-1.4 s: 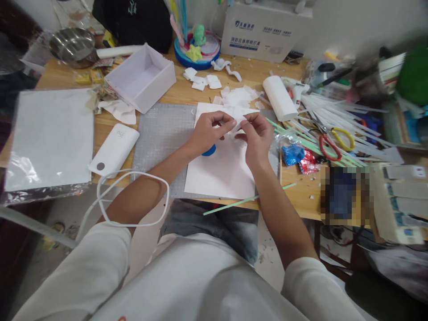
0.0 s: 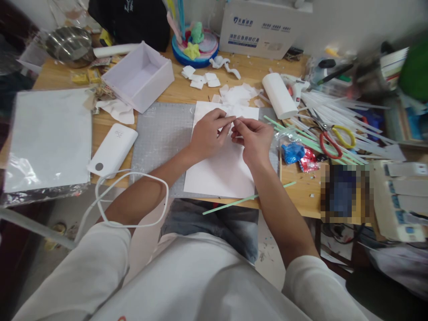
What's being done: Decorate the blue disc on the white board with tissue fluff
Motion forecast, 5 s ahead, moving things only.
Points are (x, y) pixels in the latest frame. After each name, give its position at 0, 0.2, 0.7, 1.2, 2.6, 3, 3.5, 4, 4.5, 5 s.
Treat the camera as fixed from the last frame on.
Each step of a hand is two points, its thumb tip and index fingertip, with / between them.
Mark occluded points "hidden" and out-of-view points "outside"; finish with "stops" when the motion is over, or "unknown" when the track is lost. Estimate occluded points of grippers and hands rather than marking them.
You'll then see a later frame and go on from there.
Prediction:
left hand: (230, 125)/(237, 124) (229, 125)/(237, 122) (230, 123)/(237, 121) (232, 121)/(232, 124) (231, 121)/(230, 126) (231, 120)/(230, 124) (232, 122)/(231, 127) (231, 119)/(230, 125) (230, 119)/(228, 124) (228, 120)/(227, 126)

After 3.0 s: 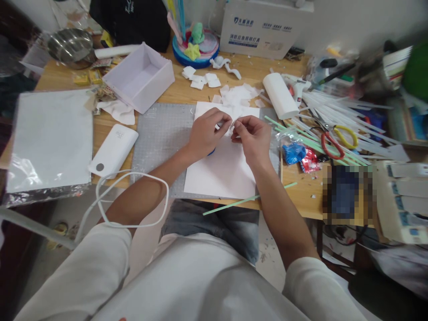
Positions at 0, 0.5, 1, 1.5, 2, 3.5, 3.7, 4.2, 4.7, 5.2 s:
right hand: (232, 118)/(234, 126) (232, 121)/(234, 127) (234, 120)/(233, 123) (231, 121)/(232, 125) (231, 120)/(233, 127) (232, 121)/(228, 119) (232, 122)/(232, 117) (234, 123)/(231, 124) (233, 120)/(232, 124) (235, 119)/(235, 123)

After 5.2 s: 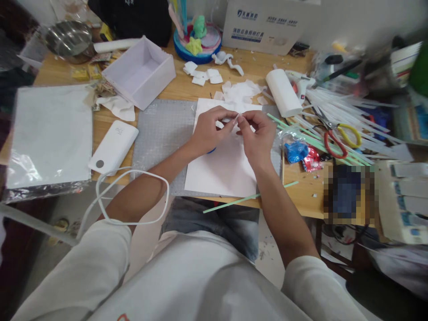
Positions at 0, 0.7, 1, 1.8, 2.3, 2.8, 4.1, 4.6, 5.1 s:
small white tissue piece: (238, 118) (237, 121) (233, 120) (231, 115) (225, 108) (228, 111) (235, 121) stops
left hand: (238, 119)/(238, 119) (233, 119)/(232, 120) (233, 116)/(231, 121) (230, 112)/(228, 114) (226, 108)/(224, 110) (229, 111)/(226, 116) (231, 125)/(244, 113) (237, 122)/(243, 117) (232, 115)/(232, 122)
right hand: (238, 116)/(237, 121) (241, 112)/(241, 117) (231, 117)/(241, 112) (241, 119)/(245, 116) (253, 100)/(257, 95) (255, 90)/(260, 88) (231, 118)/(234, 119) (235, 117)/(239, 122) (236, 125)/(242, 128)

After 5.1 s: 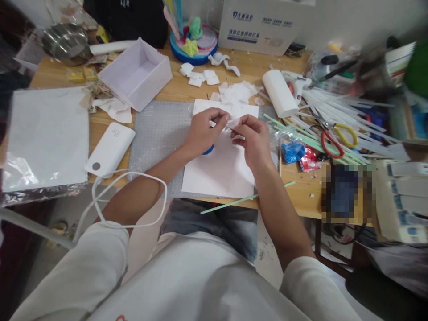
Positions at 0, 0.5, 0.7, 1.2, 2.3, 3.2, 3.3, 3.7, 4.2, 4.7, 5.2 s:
small white tissue piece: (233, 123) (237, 122) (237, 126) (232, 121) (240, 94) hidden hidden hidden hidden hidden hidden
thin white tissue layer: hidden (222, 108) (221, 107) hidden (222, 111) (227, 115) (231, 115) (232, 117) (230, 117) hidden hidden
left hand: (228, 116)/(228, 123) (220, 103)/(220, 112) (219, 101)/(220, 110) (229, 105)/(228, 119) (220, 110)/(225, 111) (227, 121)/(229, 109) (227, 121)/(230, 111) (226, 118)/(228, 119) (227, 119)/(229, 112) (200, 162)/(201, 145) (208, 176)/(208, 156)
right hand: (232, 127)/(238, 129) (241, 121)/(247, 127) (237, 128)/(240, 130) (236, 129)/(241, 129) (240, 90)/(245, 95) (228, 118)/(232, 106) (230, 116)/(235, 108) (234, 121)/(238, 108) (238, 117)/(234, 117) (234, 154)/(232, 145) (279, 170)/(280, 164)

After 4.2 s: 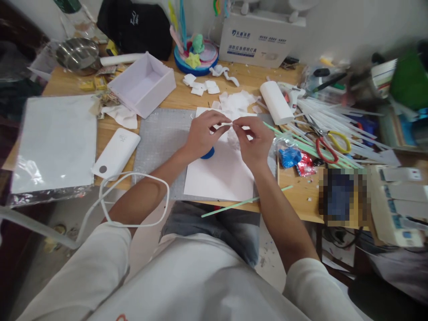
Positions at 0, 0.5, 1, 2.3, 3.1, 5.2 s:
thin wooden stick: (278, 168) (278, 168) (278, 161) (262, 109) (242, 115) hidden
left hand: (227, 126)/(229, 120) (201, 166)/(202, 150) (209, 179)/(209, 160) (208, 136)/(209, 137) (208, 137)/(209, 140) (230, 102)/(234, 103)
right hand: (237, 125)/(234, 124) (234, 158)/(232, 151) (278, 174)/(278, 169) (269, 97)/(261, 111) (238, 111)/(235, 121) unknown

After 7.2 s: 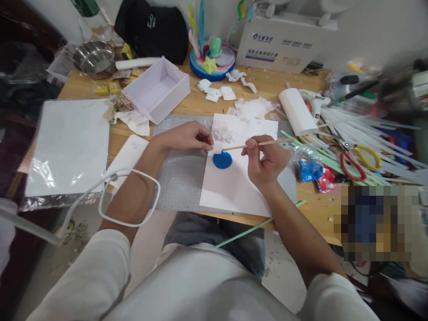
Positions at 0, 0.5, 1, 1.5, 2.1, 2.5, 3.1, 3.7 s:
thin wooden stick: (273, 142) (272, 143) (264, 149) (262, 146) (234, 127) (340, 117) (303, 134) (303, 134)
left hand: (212, 151)/(210, 152) (217, 148)/(215, 152) (219, 149)/(216, 153) (220, 150)/(215, 154) (214, 142)/(220, 146) (216, 135)/(218, 138) (258, 125)/(264, 127) (263, 131)/(263, 131)
right hand: (250, 141)/(245, 147) (255, 140)/(248, 146) (248, 146)/(242, 155) (247, 144)/(242, 152) (223, 126)/(234, 139) (353, 103)/(322, 125) (316, 119)/(295, 137) (318, 118)/(295, 137)

